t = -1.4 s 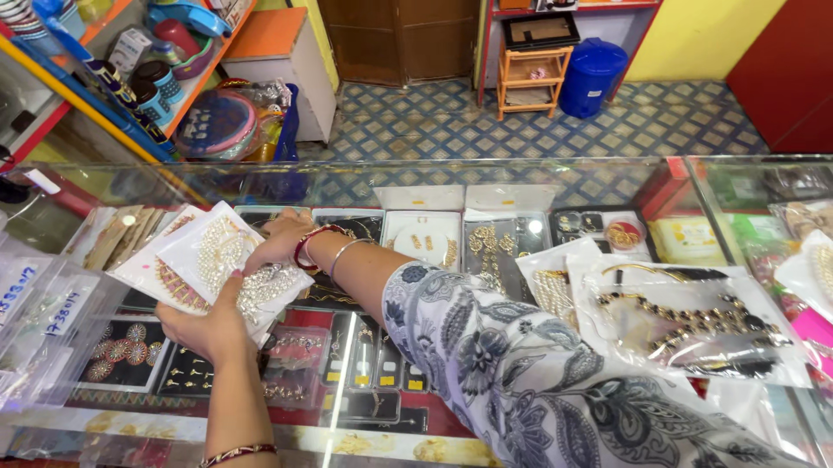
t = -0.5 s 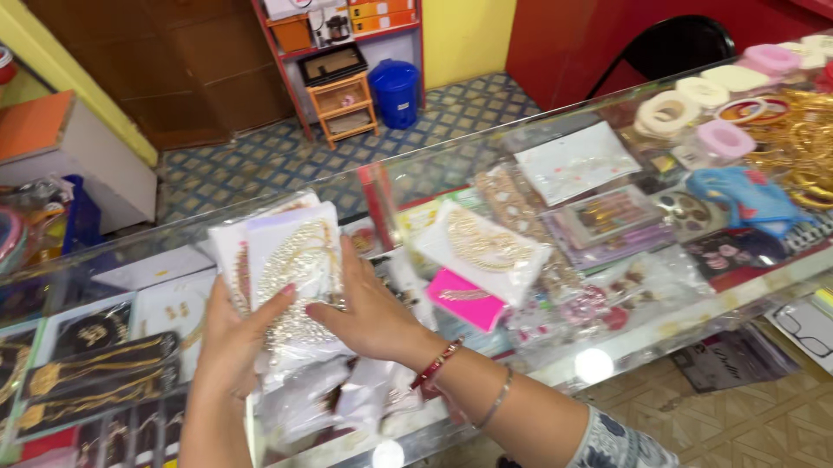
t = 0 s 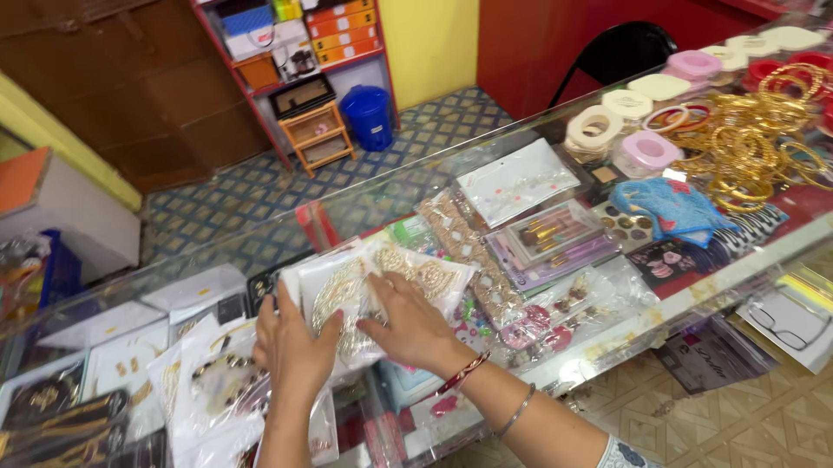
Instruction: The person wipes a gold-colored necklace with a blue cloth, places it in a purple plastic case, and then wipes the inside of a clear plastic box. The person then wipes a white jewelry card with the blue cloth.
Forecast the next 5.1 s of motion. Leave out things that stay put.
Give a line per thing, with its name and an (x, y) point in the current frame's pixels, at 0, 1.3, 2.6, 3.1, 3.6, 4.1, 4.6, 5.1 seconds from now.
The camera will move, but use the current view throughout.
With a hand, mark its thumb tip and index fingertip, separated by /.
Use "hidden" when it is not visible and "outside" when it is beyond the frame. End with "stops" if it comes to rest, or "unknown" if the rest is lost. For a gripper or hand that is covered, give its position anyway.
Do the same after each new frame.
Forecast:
stack of white necklace cards in plastic sleeves: (341, 303) hidden hidden (317, 317) stops
clear plastic box with hinged lid: hidden outside outside outside (626, 216) (613, 207) (502, 214) (515, 199)
blue cloth: (670, 208) (670, 208) (670, 208) (670, 208) (670, 208) (670, 208) (631, 214) (582, 133)
left hand: (342, 315)/(275, 283) (832, 252)/outside outside outside (549, 280)/(493, 258) (512, 252)/(440, 227) (411, 189)/(413, 200) (473, 213)/(400, 176)
right hand: (362, 328)/(376, 275) outside outside outside (631, 218)/(611, 180) (606, 162)/(606, 137) (629, 207)/(603, 171) (590, 137)/(592, 108)

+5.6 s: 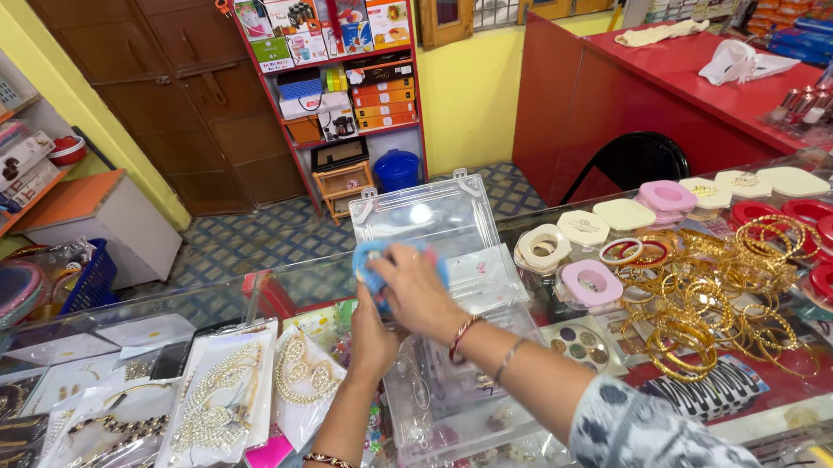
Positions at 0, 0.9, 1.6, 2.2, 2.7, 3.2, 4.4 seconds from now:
clear plastic box with hinged lid: (449, 331) (447, 320) (451, 319) (453, 316) (446, 316) (446, 311) (452, 315)
blue cloth: (384, 264) (373, 259) (399, 267) (412, 270) (414, 280) (398, 248) (403, 227)
left hand: (418, 323)/(372, 270) (421, 323)/(370, 266) (422, 318)/(379, 262) (420, 320)/(367, 258) (420, 316)/(370, 254) (419, 316)/(368, 255) (418, 318)/(378, 251)
right hand: (391, 292)/(374, 267) (389, 282)/(370, 256) (422, 264)/(413, 247) (422, 287)/(404, 249) (426, 297)/(404, 262) (411, 284)/(402, 250) (416, 250)/(415, 226)

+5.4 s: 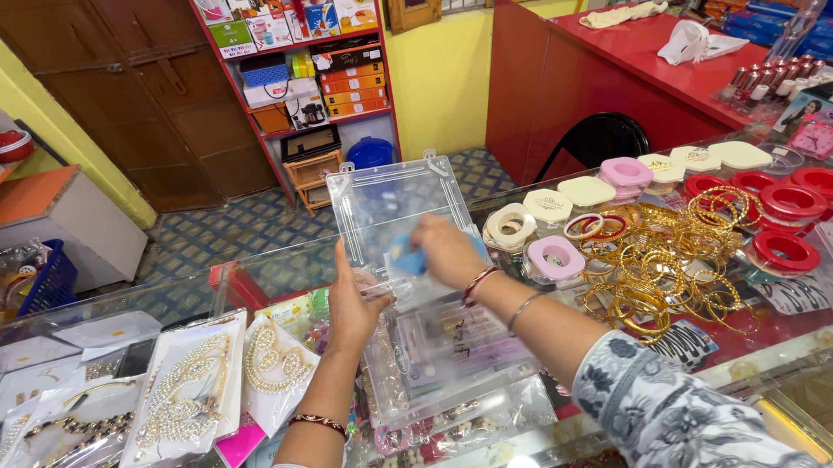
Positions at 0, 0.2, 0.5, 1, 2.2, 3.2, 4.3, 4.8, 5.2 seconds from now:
clear plastic box with hinged lid: (419, 292) (417, 296) (419, 295) (413, 297) (417, 281) (417, 283) (409, 275) (398, 271) (399, 273)
blue cloth: (414, 256) (418, 222) (392, 205) (343, 214) (405, 375) (467, 356) (393, 338) (438, 349) (381, 371)
left hand: (390, 300)/(338, 238) (391, 300)/(338, 237) (392, 301)/(337, 238) (388, 302)/(337, 242) (389, 285)/(331, 236) (391, 298)/(328, 234) (383, 291)/(330, 229) stops
right hand: (430, 252)/(414, 247) (435, 247)/(423, 235) (413, 222)/(399, 202) (367, 238)/(350, 215) (386, 345)/(370, 325) (496, 350)/(474, 357) (397, 333)/(389, 324) (436, 327)/(446, 320) (400, 374)/(379, 364)

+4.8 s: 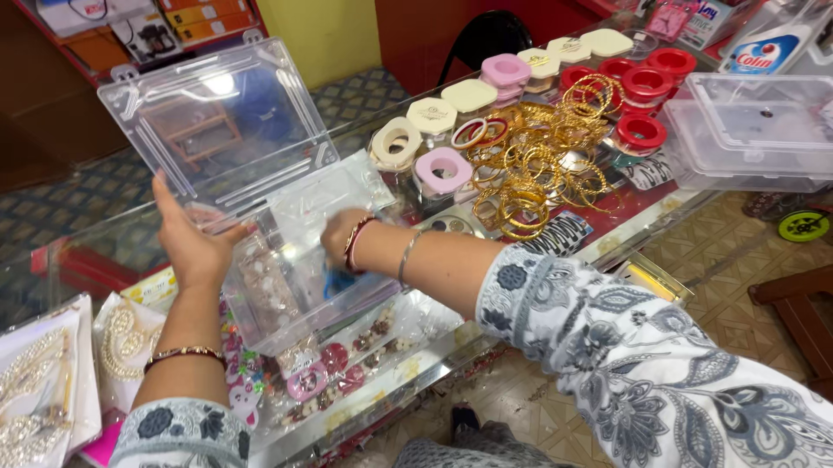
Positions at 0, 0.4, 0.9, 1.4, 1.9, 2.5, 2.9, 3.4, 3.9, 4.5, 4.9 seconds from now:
clear plastic box with hinged lid: (273, 208) (273, 210) (276, 212) (274, 209) (268, 204) (273, 209) (299, 248) (290, 252) (297, 244) (291, 245) (282, 256)
blue cloth: (338, 279) (278, 315) (300, 239) (260, 304) (297, 300) (417, 165) (418, 133) (274, 274) (239, 218) (279, 237) (241, 246)
left hand: (251, 230)/(161, 173) (253, 229)/(163, 172) (255, 232)/(158, 174) (246, 230)/(150, 170) (243, 225)/(143, 171) (86, 169)/(115, 148) (268, 270)/(239, 229) (242, 278)/(200, 255) (225, 277)/(204, 255) (213, 281)/(191, 248) (229, 266)/(187, 237)
right hand: (332, 259)/(342, 249) (298, 313)/(275, 309) (321, 235)/(324, 222) (269, 300)/(252, 285) (337, 280)/(324, 292) (421, 154)/(407, 148) (444, 98)/(410, 101) (297, 275)/(275, 252) (238, 238)/(222, 200) (294, 264)/(277, 231) (251, 284)/(239, 253)

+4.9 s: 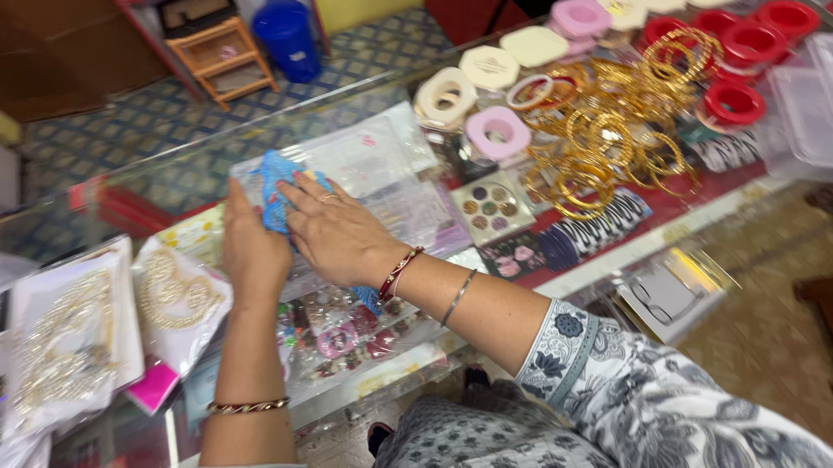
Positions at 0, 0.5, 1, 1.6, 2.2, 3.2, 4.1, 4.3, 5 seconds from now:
clear plastic box with hinged lid: (325, 208) (314, 186) (323, 200) (322, 205) (343, 205) (338, 167) (322, 140) (321, 142) (296, 157)
blue cloth: (286, 192) (260, 156) (362, 147) (356, 155) (332, 199) (425, 47) (348, 62) (360, 82) (365, 79)
left hand: (273, 213)/(232, 179) (272, 203)/(235, 170) (259, 211)/(229, 176) (252, 198)/(239, 179) (253, 206)/(245, 190) (307, 202)/(239, 115) (297, 189)/(243, 119) (288, 193)/(253, 118) (296, 126)/(260, 69)
right hand: (295, 234)/(283, 200) (254, 193)/(246, 159) (359, 160)/(353, 122) (353, 179)/(343, 135) (340, 227)/(328, 194) (435, 10)/(439, 39) (339, 110)/(319, 94) (311, 117)/(281, 88) (289, 107)/(274, 74)

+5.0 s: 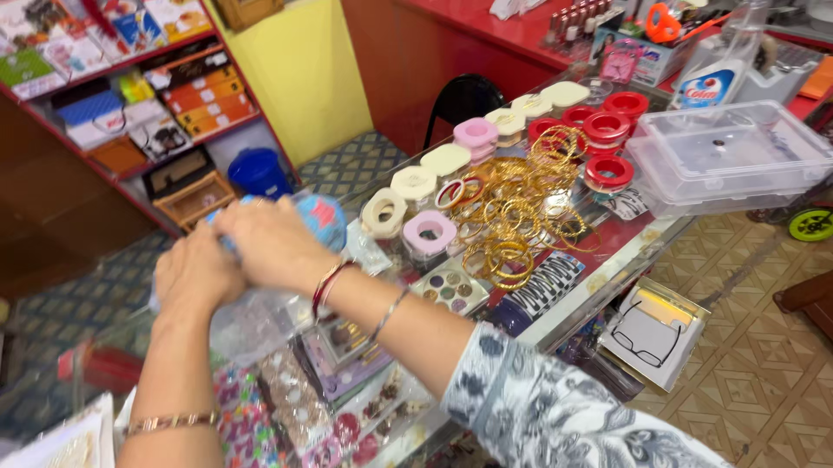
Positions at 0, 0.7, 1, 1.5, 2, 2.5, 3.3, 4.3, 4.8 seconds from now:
clear plastic box with hinged lid: (254, 292) (258, 288) (249, 287) (251, 284) (222, 259) (249, 287) (208, 274) (226, 271) (225, 272)
blue cloth: (299, 224) (288, 229) (306, 245) (306, 254) (279, 219) (233, 245) (278, 236) (280, 260) (277, 259)
left hand: (250, 268)/(216, 229) (279, 291)/(227, 231) (277, 290)/(227, 230) (279, 286)/(235, 233) (220, 266)/(182, 215) (235, 276)/(170, 180) (236, 271)/(194, 215) (239, 274)/(198, 220) (240, 274)/(201, 225)
right hand: (239, 259)/(224, 237) (291, 200)/(272, 196) (338, 218)/(327, 203) (337, 229)/(332, 221) (265, 232)/(273, 182) (196, 245)/(198, 218) (304, 230)/(298, 228) stops

